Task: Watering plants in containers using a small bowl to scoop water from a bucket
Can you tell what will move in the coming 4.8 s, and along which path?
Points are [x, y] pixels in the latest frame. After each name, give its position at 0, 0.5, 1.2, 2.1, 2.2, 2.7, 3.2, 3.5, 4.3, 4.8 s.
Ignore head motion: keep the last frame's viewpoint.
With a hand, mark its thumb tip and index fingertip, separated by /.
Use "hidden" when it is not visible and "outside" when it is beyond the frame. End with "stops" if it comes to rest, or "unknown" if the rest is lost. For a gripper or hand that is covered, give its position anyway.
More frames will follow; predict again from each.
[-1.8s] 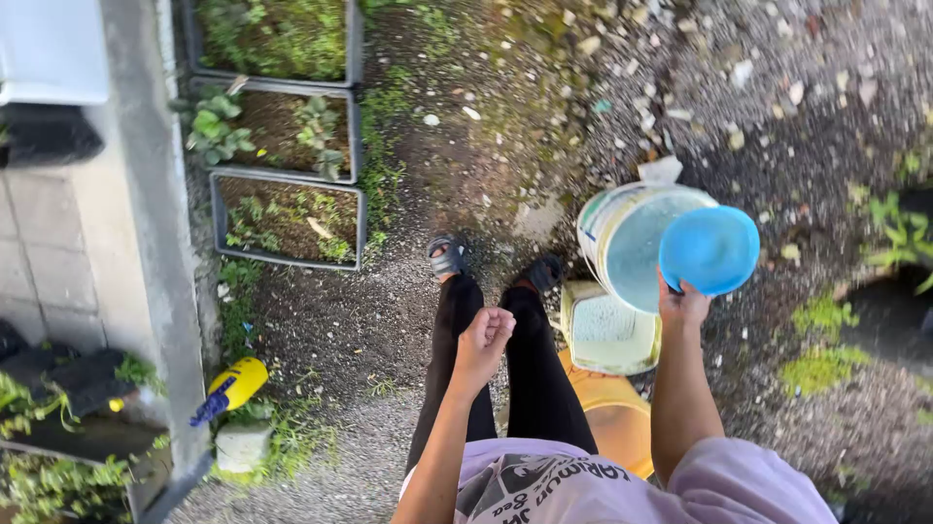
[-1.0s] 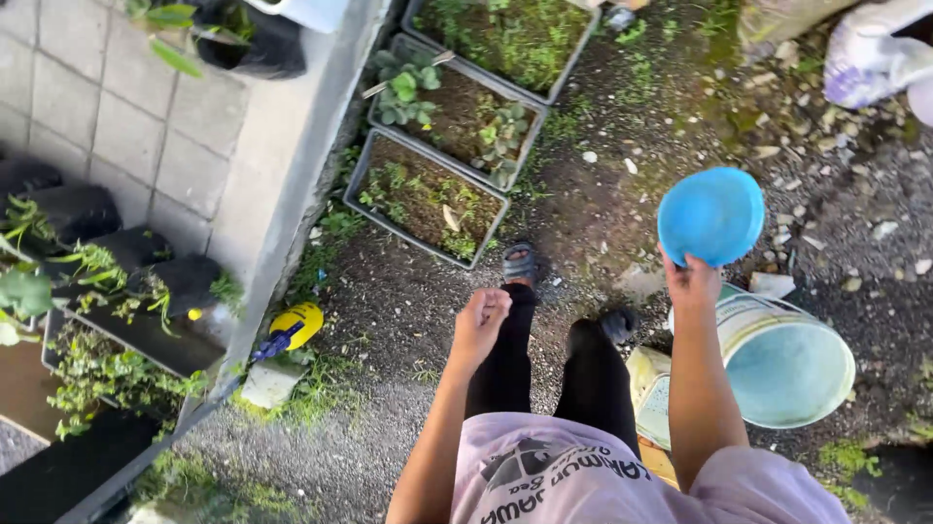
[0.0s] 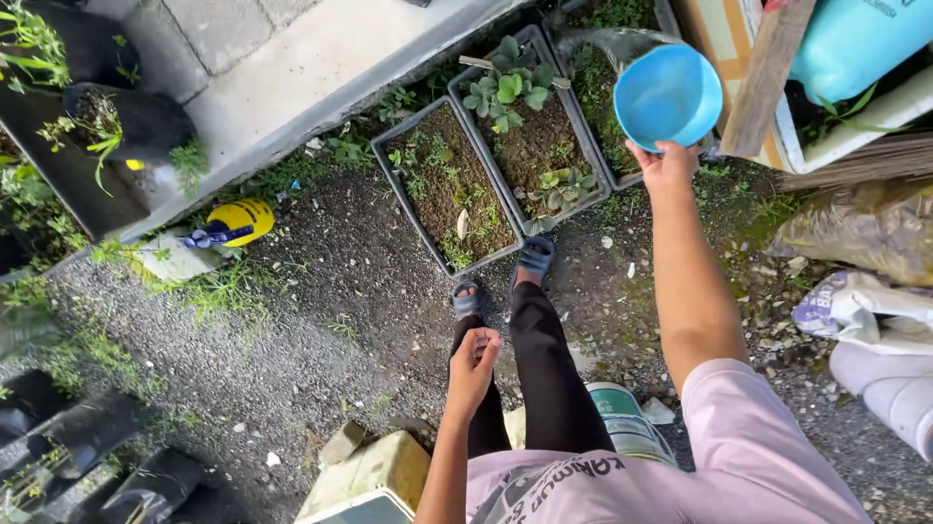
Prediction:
small blue plastic bowl: [668, 98] [692, 162] [639, 116] [617, 185] [618, 197] [690, 344] outside [629, 489] [643, 486] [543, 351]
left hand: [496, 337]/[496, 335] [503, 333]/[503, 332] [505, 331]/[505, 330] [479, 351]/[480, 349] [473, 357]/[474, 354] [425, 378]/[426, 374] [484, 442]/[482, 441] [493, 482]/[489, 479] [494, 513]/[497, 503] [405, 460]/[407, 453]
right hand: [656, 145]/[688, 131] [684, 201]/[722, 194] [648, 158]/[685, 131] [621, 209]/[655, 183] [614, 217]/[654, 194] [664, 355]/[704, 385] [625, 521]/outside [618, 488]/[632, 510] [621, 498]/[642, 504] [537, 379]/[570, 373]

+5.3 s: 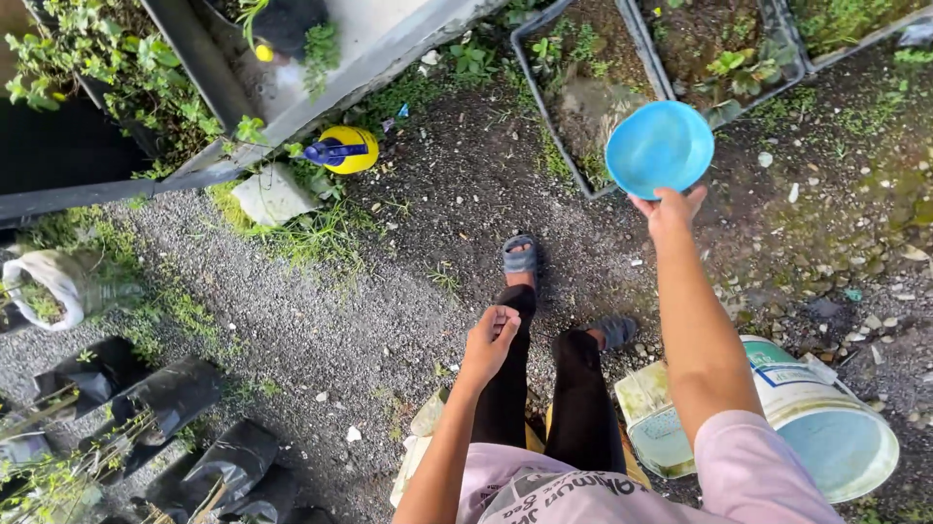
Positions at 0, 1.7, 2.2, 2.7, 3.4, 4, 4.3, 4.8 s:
small blue plastic bowl: [659, 150] [816, 490] [770, 435] [840, 482] [870, 245] outside outside outside
left hand: [516, 316]/[515, 314] [678, 441]/[676, 439] [683, 440]/[676, 433] [688, 448]/[679, 441] [454, 279]/[453, 272] [380, 191]/[386, 193] [356, 109]/[362, 111] outside
right hand: [657, 191]/[703, 183] [789, 475]/[825, 517] [737, 442]/[748, 449] [787, 472]/[798, 497] [824, 281]/[829, 265] outside outside outside

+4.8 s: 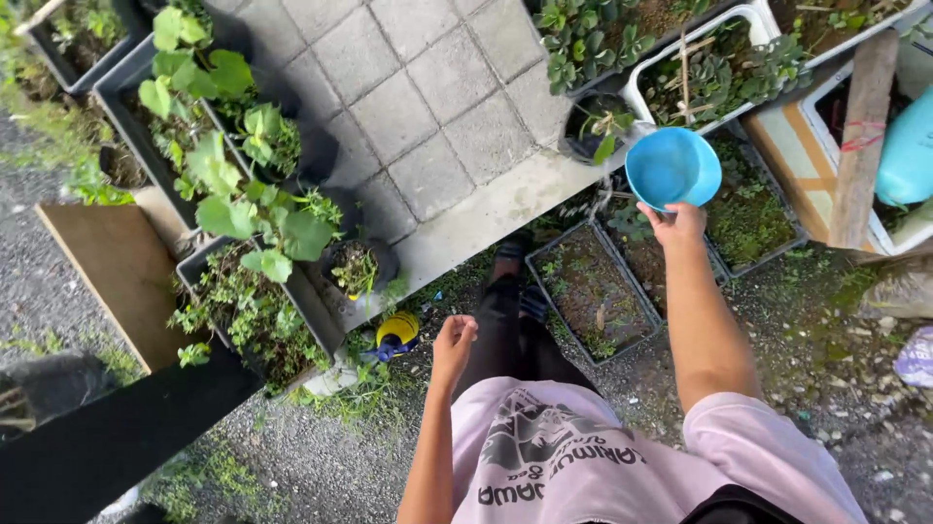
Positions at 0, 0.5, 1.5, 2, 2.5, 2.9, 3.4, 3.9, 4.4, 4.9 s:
small blue plastic bowl: [672, 169] [739, 140] [862, 76] [912, 110] [652, 518] outside outside outside outside outside
left hand: [473, 322]/[473, 321] [478, 255]/[477, 259] [483, 209]/[482, 214] [504, 201]/[501, 205] [586, 307]/[585, 301] outside outside outside outside outside
right hand: [663, 203]/[690, 195] [729, 177]/[772, 175] [841, 112]/[891, 107] [887, 134]/[915, 157] outside/[626, 523] outside outside outside outside outside

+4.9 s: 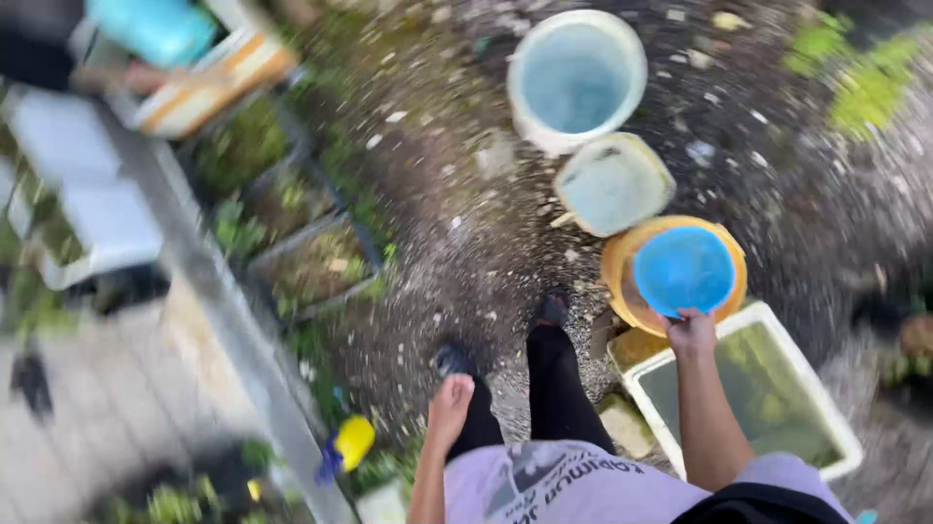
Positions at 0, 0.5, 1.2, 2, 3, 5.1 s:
small blue plastic bowl: [684, 272] [548, 231] [216, 269] [34, 254] [16, 261] [395, 300]
left hand: [470, 389]/[472, 390] [373, 489]/[373, 483] [258, 482]/[264, 476] [120, 424]/[133, 422] [64, 411]/[79, 407] [139, 369]/[143, 367]
right hand: [677, 317]/[705, 290] [557, 278]/[565, 253] [250, 288]/[251, 277] [56, 264]/[60, 246] [21, 262]/[24, 240] [389, 320]/[396, 316]

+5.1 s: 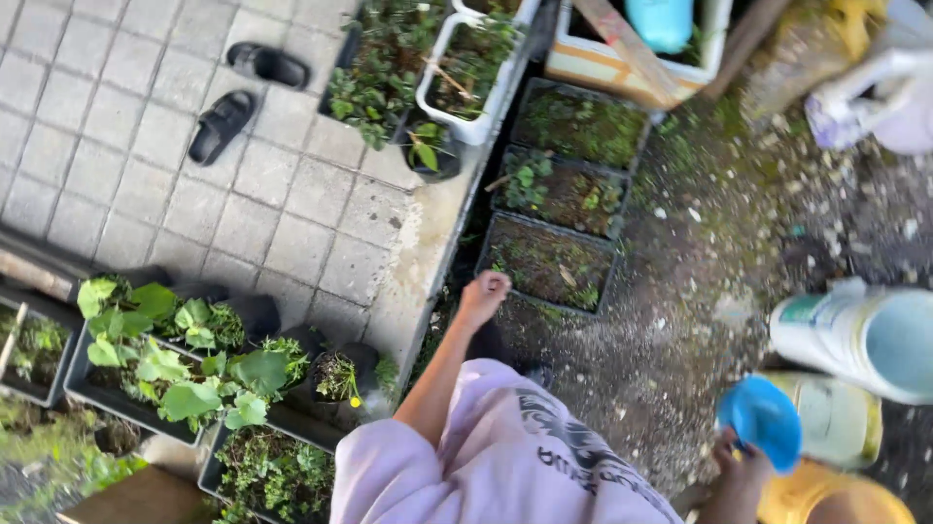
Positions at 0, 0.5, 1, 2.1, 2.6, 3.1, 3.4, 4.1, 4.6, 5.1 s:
small blue plastic bowl: [760, 422] outside outside [816, 523] outside [835, 380] [722, 289] [577, 148] [473, 88] [405, 43]
left hand: [509, 283]/[509, 282] [720, 435]/[713, 431] [812, 407]/[806, 402] [768, 455]/[762, 454] [761, 495]/[759, 497] [578, 486]/[578, 481] [536, 475]/[538, 476] [462, 339]/[465, 337] [393, 275]/[400, 278] [358, 274]/[364, 278]
right hand: [732, 428]/[734, 427] outside outside outside outside [832, 432]/[855, 396] [738, 331]/[741, 306] [599, 177]/[607, 143] [498, 115]/[503, 92] [424, 65]/[434, 50]

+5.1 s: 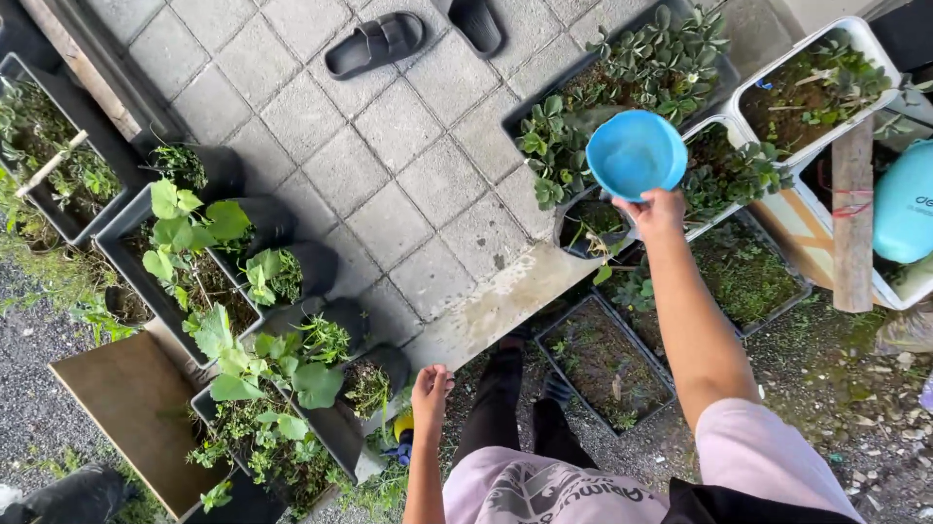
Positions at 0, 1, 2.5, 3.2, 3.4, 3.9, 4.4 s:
small blue plastic bowl: [636, 156] [768, 93] outside outside outside outside outside
left hand: [443, 368]/[445, 370] [443, 348]/[446, 351] [535, 414]/[534, 413] outside outside outside outside
right hand: [641, 199]/[658, 180] [759, 135]/[806, 124] outside outside outside outside outside

